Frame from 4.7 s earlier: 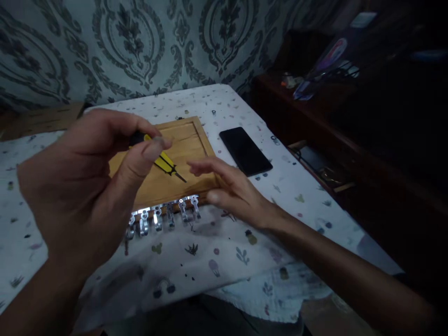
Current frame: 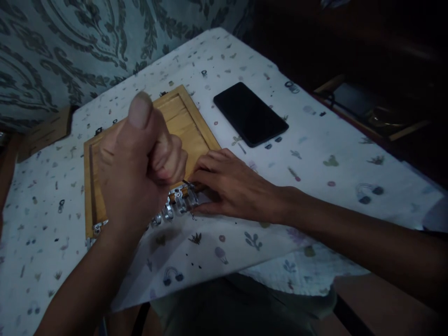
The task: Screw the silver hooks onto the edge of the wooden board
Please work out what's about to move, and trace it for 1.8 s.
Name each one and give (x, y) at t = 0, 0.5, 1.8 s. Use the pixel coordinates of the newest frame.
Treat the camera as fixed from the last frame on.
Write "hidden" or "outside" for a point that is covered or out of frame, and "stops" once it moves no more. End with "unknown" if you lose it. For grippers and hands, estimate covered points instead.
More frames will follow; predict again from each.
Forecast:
yellow and black screwdriver: (185, 182) hidden (169, 178)

